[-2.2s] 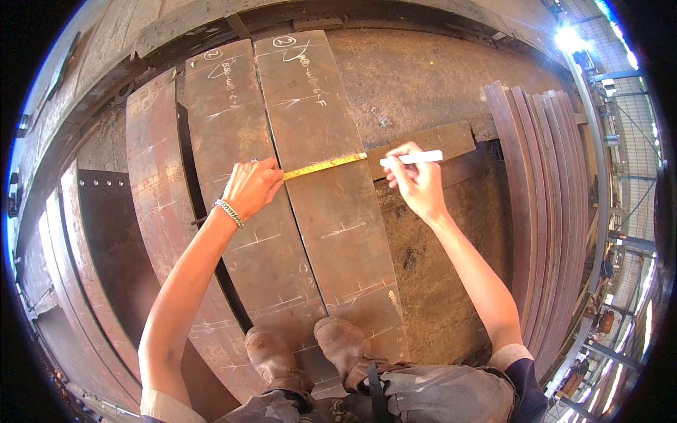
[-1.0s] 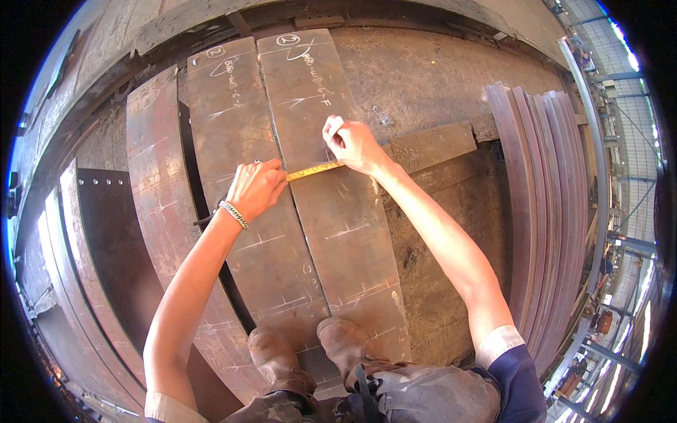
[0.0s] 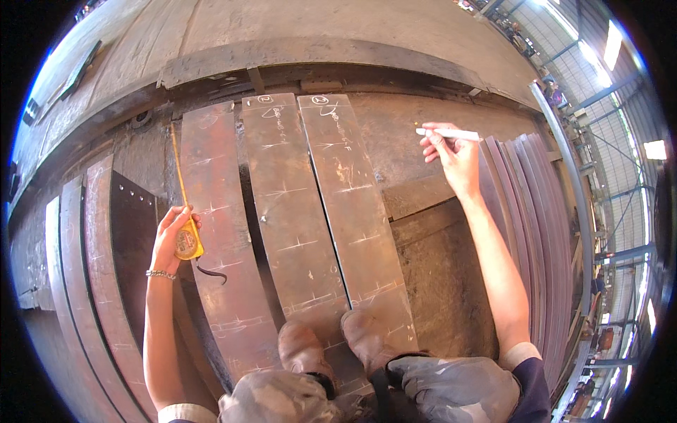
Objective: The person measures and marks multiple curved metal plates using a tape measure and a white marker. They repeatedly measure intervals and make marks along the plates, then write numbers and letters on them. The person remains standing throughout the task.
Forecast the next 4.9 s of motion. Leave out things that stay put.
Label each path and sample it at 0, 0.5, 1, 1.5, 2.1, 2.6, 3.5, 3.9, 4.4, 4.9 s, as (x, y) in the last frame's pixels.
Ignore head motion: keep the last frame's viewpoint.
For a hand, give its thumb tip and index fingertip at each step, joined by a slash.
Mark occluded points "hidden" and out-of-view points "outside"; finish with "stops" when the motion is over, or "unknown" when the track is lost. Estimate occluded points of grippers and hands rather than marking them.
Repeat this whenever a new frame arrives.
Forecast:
yellow tape measure: (188, 240) (160, 226) (138, 192) (169, 147) (305, 158) (310, 159) (308, 159) (308, 158) stops
white marker: (449, 133) (408, 71) (336, 60) (356, 68) (423, 115) (421, 129) (359, 132) (338, 136) (336, 136) (365, 113)
left hand: (186, 209)/(190, 210) (157, 189)/(160, 191) (148, 146)/(146, 156) (198, 118)/(187, 125) (303, 161)/(298, 158) (304, 164)/(300, 160) (302, 162)/(298, 159) (303, 162)/(300, 160) (303, 161)/(300, 159) (307, 158)/(303, 155)
right hand: (431, 131)/(425, 126) (390, 65)/(385, 76) (322, 58)/(314, 64) (342, 67)/(334, 68) (414, 112)/(410, 111) (413, 126)/(410, 126) (349, 138)/(348, 140) (334, 144)/(336, 147) (333, 146)/(336, 147) (353, 111)/(352, 110)

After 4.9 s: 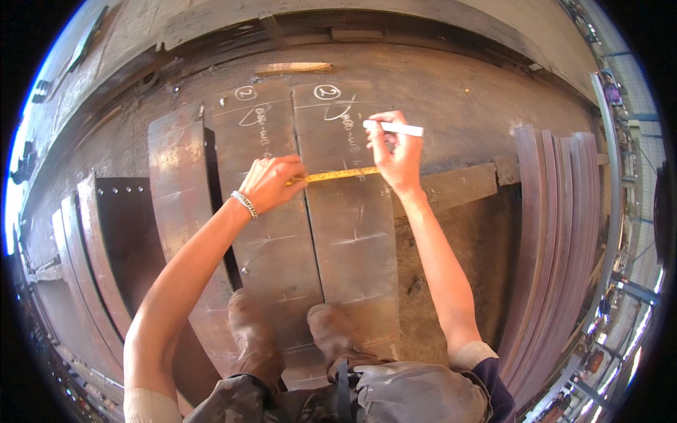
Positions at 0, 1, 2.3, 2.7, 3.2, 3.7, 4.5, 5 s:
yellow tape measure: (310, 179) (227, 182) (229, 181) (230, 181) (225, 171) (143, 208) (168, 201) (168, 198)
white marker: (394, 128) (353, 135) (268, 144) (264, 140) (286, 100) (298, 96) (247, 120) (184, 161)
left hand: (302, 184)/(298, 179) (218, 189)/(215, 185) (216, 186)/(216, 185) (216, 185)/(218, 183) (215, 180)/(215, 176) (137, 216)/(137, 210) (156, 210)/(157, 204) (154, 210)/(159, 199)
right hand: (374, 122)/(373, 119) (332, 135)/(330, 135) (262, 160)/(265, 162) (260, 159)/(265, 157) (264, 106)/(269, 109) (277, 103)/(278, 105) (231, 131)/(233, 132) (179, 177)/(183, 179)

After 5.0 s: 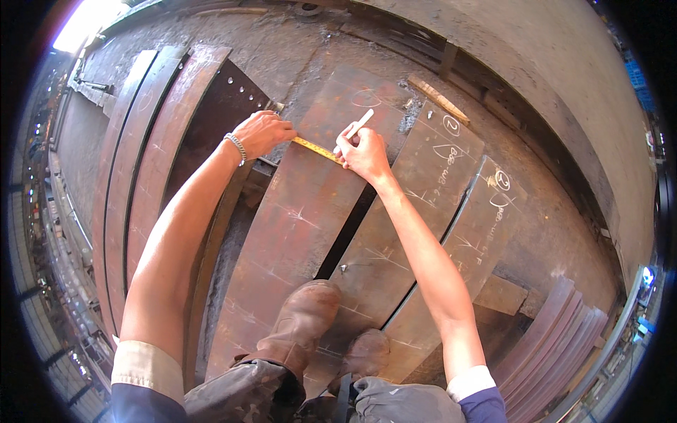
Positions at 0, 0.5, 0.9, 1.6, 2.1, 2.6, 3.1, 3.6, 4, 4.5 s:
yellow tape measure: (300, 141) (301, 142) (303, 143) (283, 134) (275, 21) hidden hidden hidden (563, 416) outside
white marker: (355, 129) (347, 129) (369, 115) (646, 279) hidden hidden (441, 419) (398, 409) (462, 311) (505, 402)
left hand: (276, 139)/(290, 134) (277, 140)/(290, 134) (277, 141)/(290, 135) (309, 107)/(308, 110) outside outside (630, 225)/(618, 209) (599, 326)/(596, 320) (561, 422)/outside outside
right hand: (339, 138)/(341, 142) (332, 140)/(336, 145) (354, 114)/(361, 117) (641, 260)/(639, 258) unknown

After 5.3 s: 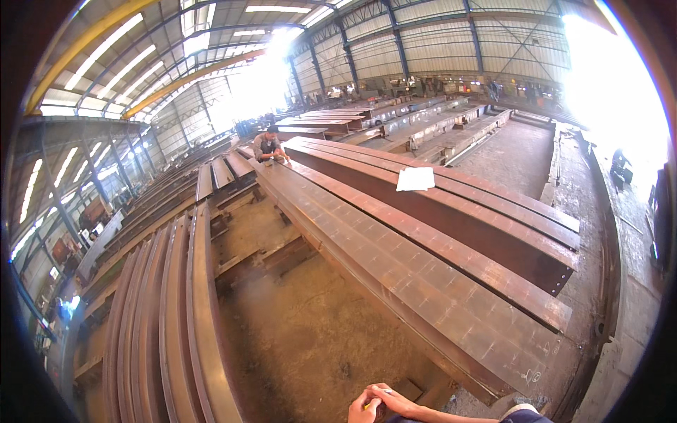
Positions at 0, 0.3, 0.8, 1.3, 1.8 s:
yellow tape measure: (367, 406) (383, 411) (402, 414) (404, 413) hidden
left hand: (375, 399)/(377, 389) (365, 382)/(385, 396) (401, 399)/(407, 407) (383, 396)/(391, 399) outside
right hand: (372, 390)/(365, 387) (373, 394)/(378, 386) (389, 422)/(398, 402) outside/(392, 396) (442, 417)/outside

